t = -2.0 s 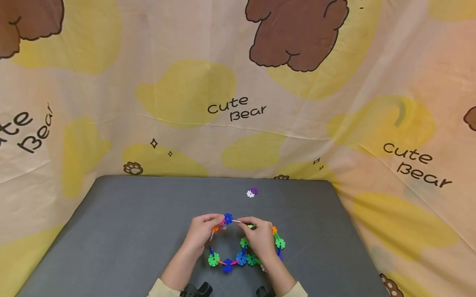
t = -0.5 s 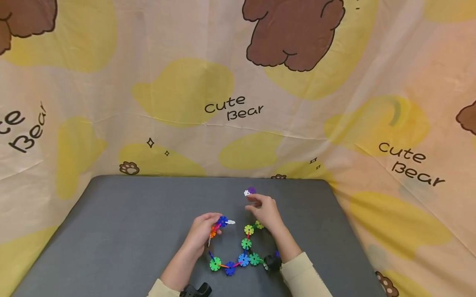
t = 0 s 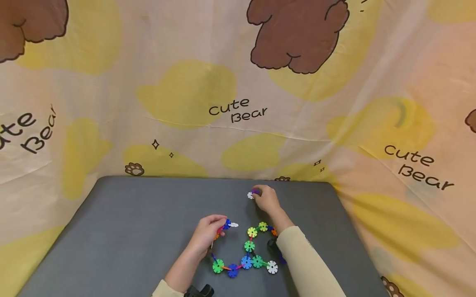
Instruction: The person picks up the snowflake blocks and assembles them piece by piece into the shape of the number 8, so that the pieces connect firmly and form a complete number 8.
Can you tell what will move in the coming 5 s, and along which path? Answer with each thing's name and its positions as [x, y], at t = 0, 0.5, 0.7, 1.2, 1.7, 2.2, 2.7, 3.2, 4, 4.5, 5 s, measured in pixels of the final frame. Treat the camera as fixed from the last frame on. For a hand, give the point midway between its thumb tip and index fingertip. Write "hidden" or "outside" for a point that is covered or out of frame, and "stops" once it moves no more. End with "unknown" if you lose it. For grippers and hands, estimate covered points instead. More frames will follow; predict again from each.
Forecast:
purple snowflake block: [256, 191] [256, 196] [257, 197] [256, 197] [246, 214] [240, 224] [240, 224] [242, 226] stops
left hand: [223, 220] [222, 220] [222, 220] [222, 220] [226, 222] [228, 224] stops
right hand: [250, 192] [249, 197] [252, 199] [249, 201] [243, 214] [238, 221] stops

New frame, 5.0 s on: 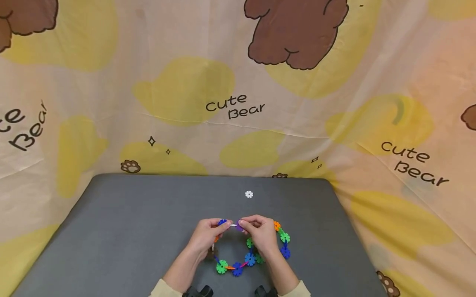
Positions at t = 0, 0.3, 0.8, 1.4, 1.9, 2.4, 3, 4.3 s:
purple snowflake block: [239, 226] [239, 228] [240, 226] [238, 222] [237, 224] [237, 226] [234, 228] [228, 221]
white snowflake block: [249, 194] [249, 194] [249, 194] [249, 194] [249, 194] [249, 194] [250, 205] [235, 224]
white snowflake block: [233, 224] [233, 226] [235, 225] [231, 224] [229, 226] [230, 227] [226, 229] [221, 222]
right hand: [237, 222] [236, 223] [236, 222] [238, 212] [245, 197] [244, 193] [247, 208] [231, 227]

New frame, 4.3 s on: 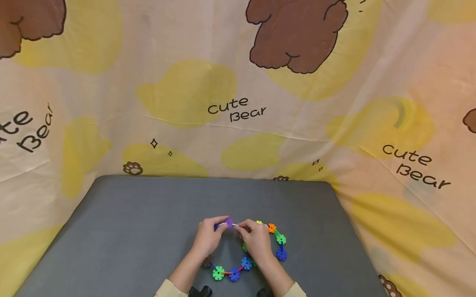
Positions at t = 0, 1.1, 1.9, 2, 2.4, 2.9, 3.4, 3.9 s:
multicolored snowflake block chain: [246, 247] [246, 247] [245, 237] [245, 237] [241, 237] [239, 235] stops
purple snowflake block: [230, 223] [226, 223] [225, 236] [224, 234] hidden hidden hidden hidden
white snowflake block: [236, 225] [233, 227] [232, 237] [233, 235] [235, 236] [232, 235] stops
left hand: [225, 222] [223, 223] [222, 237] [224, 235] [230, 239] [229, 238] stops
right hand: [232, 228] [238, 235] [239, 239] [240, 240] [237, 239] [234, 237] stops

